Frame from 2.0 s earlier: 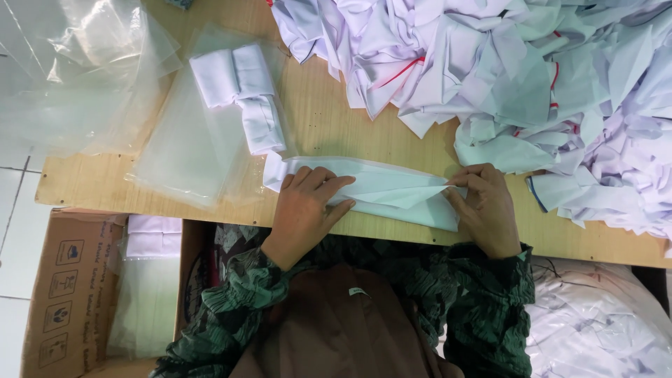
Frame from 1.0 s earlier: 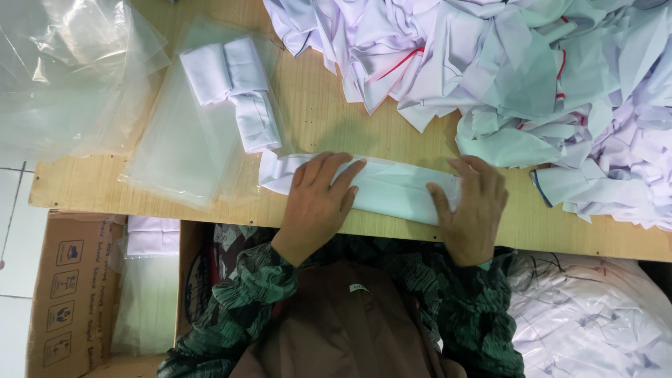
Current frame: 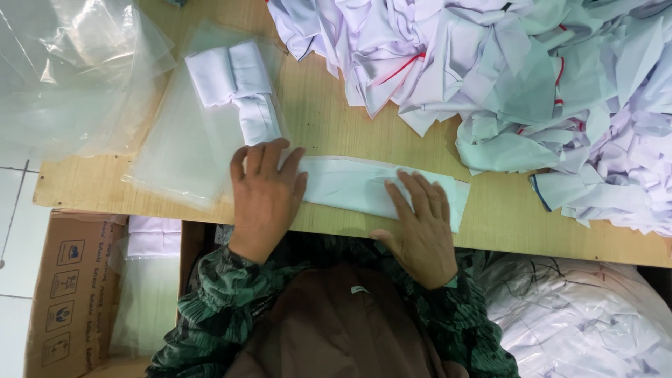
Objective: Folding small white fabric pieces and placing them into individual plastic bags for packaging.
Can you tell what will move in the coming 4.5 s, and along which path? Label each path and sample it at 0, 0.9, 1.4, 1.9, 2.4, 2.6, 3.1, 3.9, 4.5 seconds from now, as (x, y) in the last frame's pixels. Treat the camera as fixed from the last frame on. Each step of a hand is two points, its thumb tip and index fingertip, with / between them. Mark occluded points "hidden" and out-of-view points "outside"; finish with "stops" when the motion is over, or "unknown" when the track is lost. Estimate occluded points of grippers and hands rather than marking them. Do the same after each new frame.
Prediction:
white fabric piece: (368, 188) (364, 188) (399, 194) (403, 193) (414, 198) (412, 197) (392, 202) (373, 182) (372, 201)
left hand: (301, 174)/(299, 154) (283, 176)/(276, 177) (365, 186)/(368, 165) (367, 198)/(377, 187) (365, 214)/(374, 204) (363, 208)/(367, 204) (372, 239)/(357, 233) (371, 222)/(386, 201) (372, 220)/(369, 199)
right hand: (366, 234)/(388, 181) (334, 232)/(343, 190) (350, 229)/(380, 168) (416, 200)/(427, 176) (443, 204)/(456, 182) (448, 204)/(462, 188) (426, 191)/(438, 190) (378, 151)/(393, 135) (380, 188)/(380, 186)

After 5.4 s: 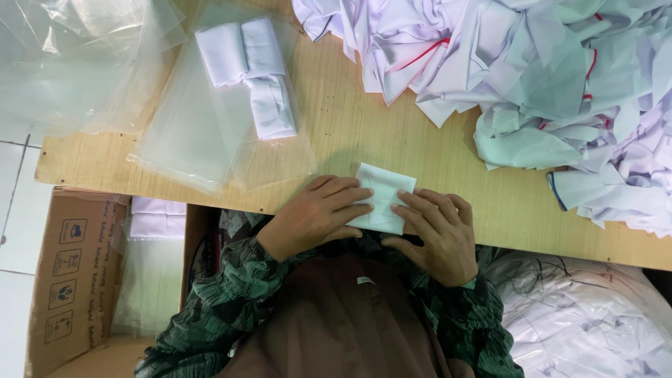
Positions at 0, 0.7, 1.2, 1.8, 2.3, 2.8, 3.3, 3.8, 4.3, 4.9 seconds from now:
white fabric piece: (383, 200) (388, 188) (387, 184) (388, 195) (385, 194) (388, 194) (391, 192) (392, 190) (382, 186) (280, 153)
left hand: (365, 234)/(367, 209) (380, 190)/(380, 177) (377, 180)/(374, 167) (377, 186)/(384, 183) (368, 202)/(374, 195) (374, 196)/(379, 189) (377, 185)/(385, 180) (380, 194)/(386, 178) (347, 195)/(347, 170) (254, 181)/(244, 178)
right hand: (383, 236)/(394, 205) (399, 192)/(408, 186) (397, 186)/(406, 175) (398, 197)/(400, 189) (404, 207)/(395, 198) (398, 211)/(399, 192) (400, 205)/(399, 185) (397, 206)/(396, 189) (400, 202)/(394, 188) (303, 167)/(294, 146)

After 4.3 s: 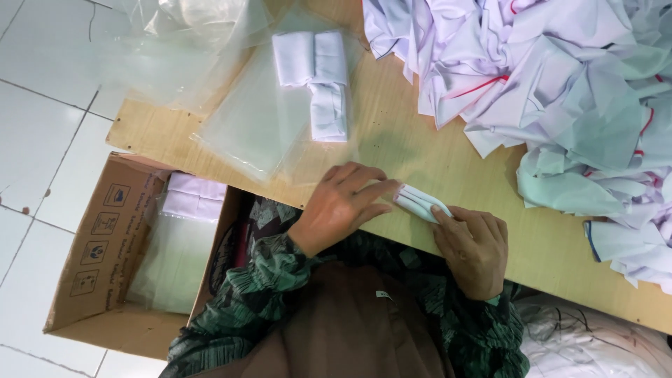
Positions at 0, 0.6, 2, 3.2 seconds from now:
white fabric piece: (422, 205) (339, 156) (417, 191) (379, 183)
clear plastic bag with folded white fabric: (313, 103) (313, 103) (341, 121) (340, 125)
left hand: (392, 207)/(396, 183) (304, 179)/(296, 174) (371, 180)/(372, 180) (384, 180)/(377, 183)
right hand: (437, 223)/(435, 208) (357, 173)/(354, 153) (434, 211)/(434, 193) (387, 195)/(391, 181)

